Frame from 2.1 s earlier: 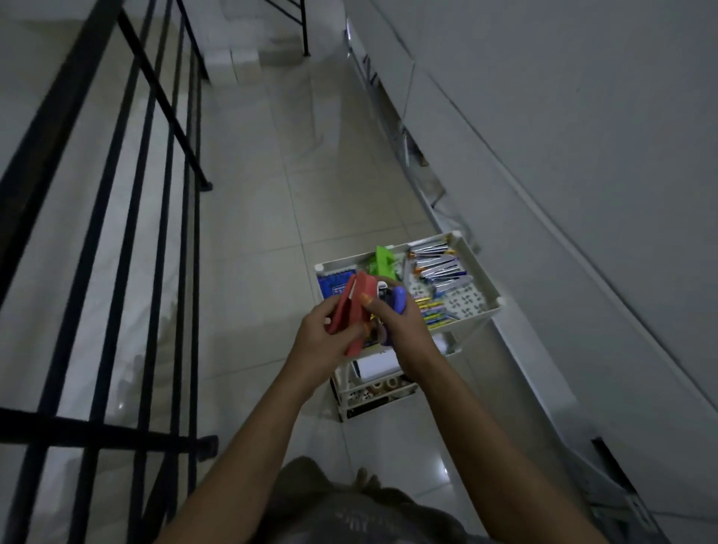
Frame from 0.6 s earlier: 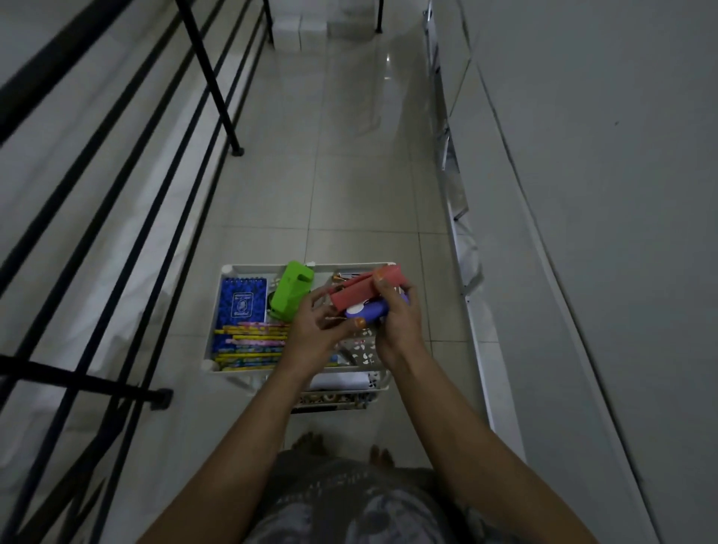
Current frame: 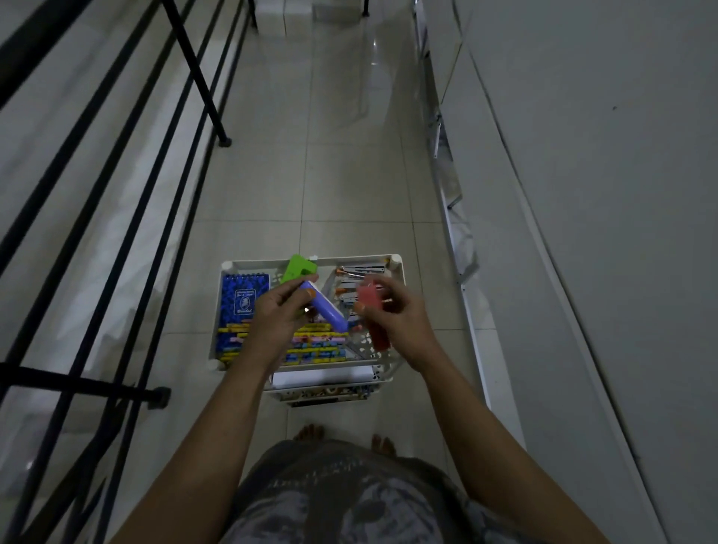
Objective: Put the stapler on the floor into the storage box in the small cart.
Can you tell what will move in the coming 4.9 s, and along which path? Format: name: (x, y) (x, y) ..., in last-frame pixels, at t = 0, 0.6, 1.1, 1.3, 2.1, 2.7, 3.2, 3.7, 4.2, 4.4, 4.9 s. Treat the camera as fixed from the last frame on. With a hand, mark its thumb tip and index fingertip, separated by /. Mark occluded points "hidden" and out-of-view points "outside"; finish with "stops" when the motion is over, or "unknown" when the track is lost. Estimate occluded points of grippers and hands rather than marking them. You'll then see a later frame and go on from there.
red stapler: (374, 314) (358, 338) (358, 337) (360, 339) (350, 341) (350, 341) (350, 341) (358, 333) stops
blue and white stapler: (324, 306) (327, 318) (329, 323) (332, 324) (371, 317) (366, 323) (363, 318) (378, 327) (355, 307) (334, 295) (324, 297)
bunch of colorful pencils: (286, 344) (286, 344) (286, 344) (286, 344) (250, 348) (237, 355) (228, 361) (223, 378) stops
left hand: (309, 293)/(314, 281) (328, 296)/(323, 282) (334, 300)/(326, 282) (340, 305)/(333, 293) (336, 339)/(336, 314) (339, 333)/(336, 327) (334, 337)/(332, 321) (355, 340)/(351, 318) (340, 329)/(337, 309) (300, 312)/(287, 283) (301, 301)/(288, 284)
right hand: (357, 309)/(365, 281) (349, 353)/(352, 323) (344, 346)/(365, 313) (345, 342)/(363, 302) (347, 337)/(371, 322) (347, 347)/(364, 321) (343, 335)/(363, 319) (369, 326)/(372, 311) (347, 297)/(362, 288) (322, 282)/(339, 270) (361, 300)/(369, 291)

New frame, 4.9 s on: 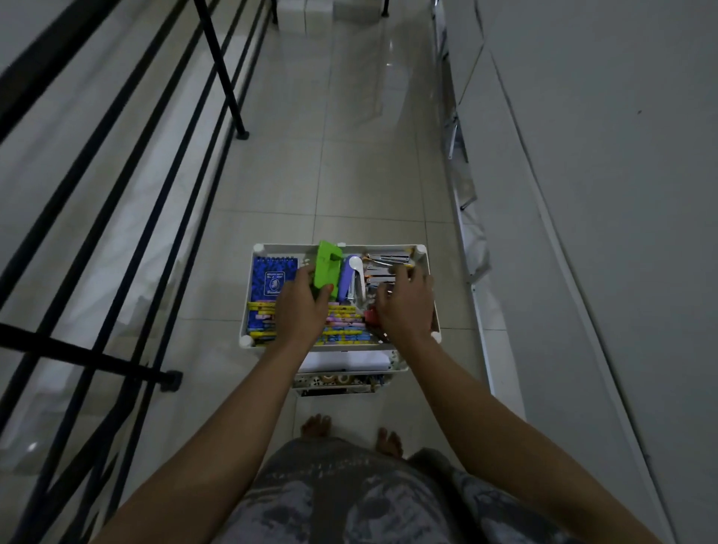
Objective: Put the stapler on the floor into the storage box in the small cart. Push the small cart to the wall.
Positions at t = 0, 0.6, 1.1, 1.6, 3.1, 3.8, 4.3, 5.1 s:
small white tiered cart: (340, 297) (340, 297) (334, 300) (342, 291) (413, 286) (413, 278) (384, 230) (346, 145)
left hand: (329, 284)/(317, 268) (309, 287)/(297, 270) (288, 300)/(245, 275) (303, 275)/(278, 244) (412, 278)/(373, 238) (402, 287)/(355, 271) (374, 242)/(331, 217) (339, 164)/(305, 141)
right hand: (386, 287)/(394, 278) (385, 305)/(393, 298) (381, 295)/(416, 284) (379, 301)/(425, 291) (442, 304)/(474, 284) (434, 292)/(460, 257) (396, 248)/(428, 228) (354, 168)/(383, 157)

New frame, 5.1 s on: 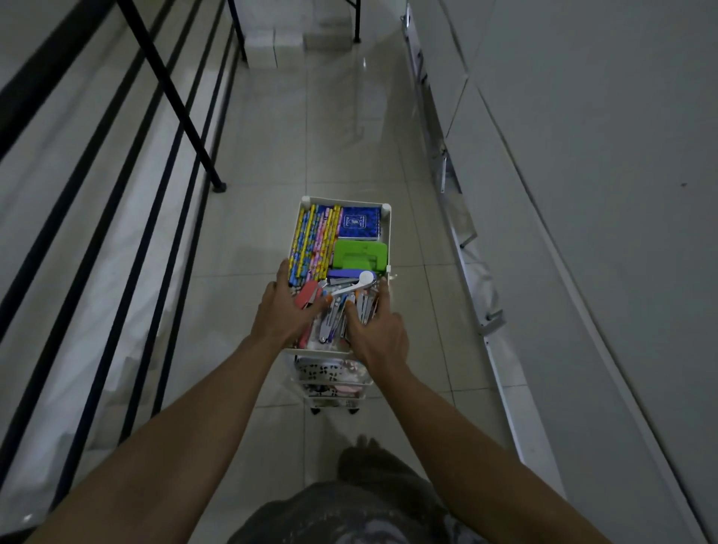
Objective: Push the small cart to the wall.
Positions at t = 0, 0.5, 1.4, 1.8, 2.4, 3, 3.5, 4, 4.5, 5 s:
small white tiered cart: (339, 277) (330, 209) (328, 118) (348, 89) (368, 58) (399, 43) (401, 44) (402, 49) (406, 46) (425, 49)
left hand: (331, 293)/(286, 259) (322, 231)/(285, 195) (313, 130)/(301, 104) (335, 101)/(325, 80) (357, 65)/(349, 50) (394, 51)/(374, 39) (403, 39)/(381, 30) (401, 26)/(403, 17) (410, 23)/(415, 19) (423, 26)/(422, 22)
right hand: (350, 299)/(385, 273) (340, 229)/(372, 212) (326, 130)/(358, 125) (346, 100)/(375, 95) (367, 68)/(393, 64) (409, 53)/(429, 42) (415, 56)/(438, 43) (410, 53)/(431, 57) (416, 53)/(439, 59) (442, 59)/(465, 65)

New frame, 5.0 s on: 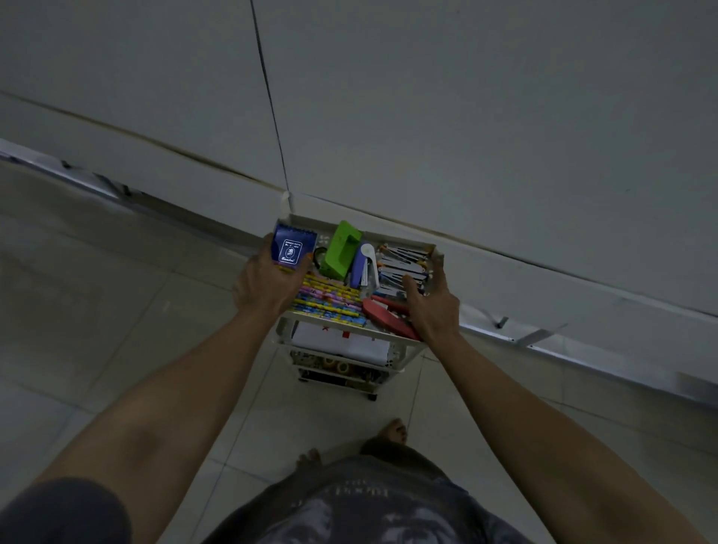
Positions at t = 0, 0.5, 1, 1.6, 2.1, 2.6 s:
small white tiered cart: (353, 279) (378, 252) (372, 244) (380, 236) (369, 212) (381, 196)
left hand: (308, 256)/(275, 242) (337, 230)/(303, 209) (346, 229)/(306, 197) (349, 201)/(329, 171) (339, 191)/(309, 171) (349, 172)/(326, 149)
right hand: (408, 276)/(437, 253) (427, 250)/(463, 226) (404, 245)/(445, 221) (421, 237)/(463, 232) (413, 207)/(449, 191) (421, 194)/(457, 180)

